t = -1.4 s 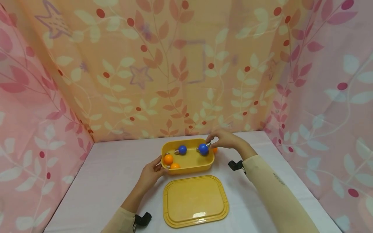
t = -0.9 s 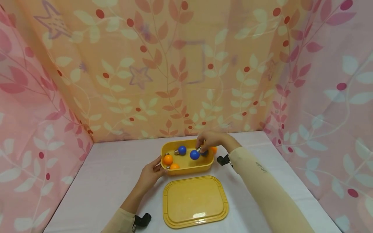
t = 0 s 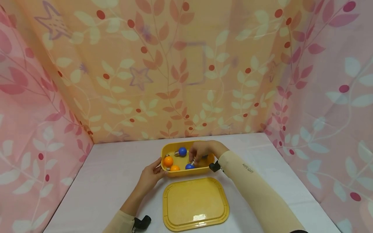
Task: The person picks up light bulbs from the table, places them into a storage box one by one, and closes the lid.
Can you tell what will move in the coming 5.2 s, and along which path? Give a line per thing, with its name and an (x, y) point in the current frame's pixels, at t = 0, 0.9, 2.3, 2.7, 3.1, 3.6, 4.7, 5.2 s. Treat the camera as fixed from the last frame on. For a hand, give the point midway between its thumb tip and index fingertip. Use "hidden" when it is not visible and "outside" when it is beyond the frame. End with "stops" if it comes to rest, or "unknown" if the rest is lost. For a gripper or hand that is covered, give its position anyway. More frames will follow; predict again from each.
orange light bulb: (215, 151) (215, 151) (213, 149) (215, 147) (217, 141) (212, 144) (206, 154) (205, 158)
right hand: (192, 164) (204, 144) (212, 150) (215, 147) (217, 142) (211, 145) (205, 154) (205, 158)

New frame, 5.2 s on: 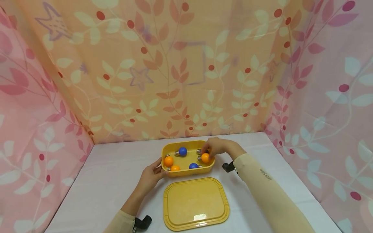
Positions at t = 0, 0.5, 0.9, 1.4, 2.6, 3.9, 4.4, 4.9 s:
left hand: (164, 165) (164, 165) (164, 165) (163, 165) (160, 171) (164, 203) (164, 202) (162, 197)
right hand: (205, 157) (204, 160) (204, 157) (208, 158) (222, 176) (222, 194) (222, 194) (223, 188)

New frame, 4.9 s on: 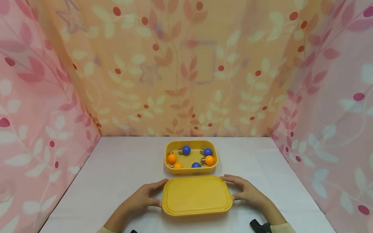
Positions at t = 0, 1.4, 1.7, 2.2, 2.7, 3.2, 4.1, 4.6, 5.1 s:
yellow box lid: (197, 195) (198, 188) (197, 184) (194, 177) (194, 167) (193, 159) (193, 151) stops
left hand: (164, 193) (164, 184) (163, 180) (160, 175) (162, 169) (163, 165) (165, 157) (165, 161) (167, 160)
right hand: (225, 189) (225, 181) (225, 178) (222, 172) (223, 168) (222, 163) (222, 153) (220, 156) (221, 157)

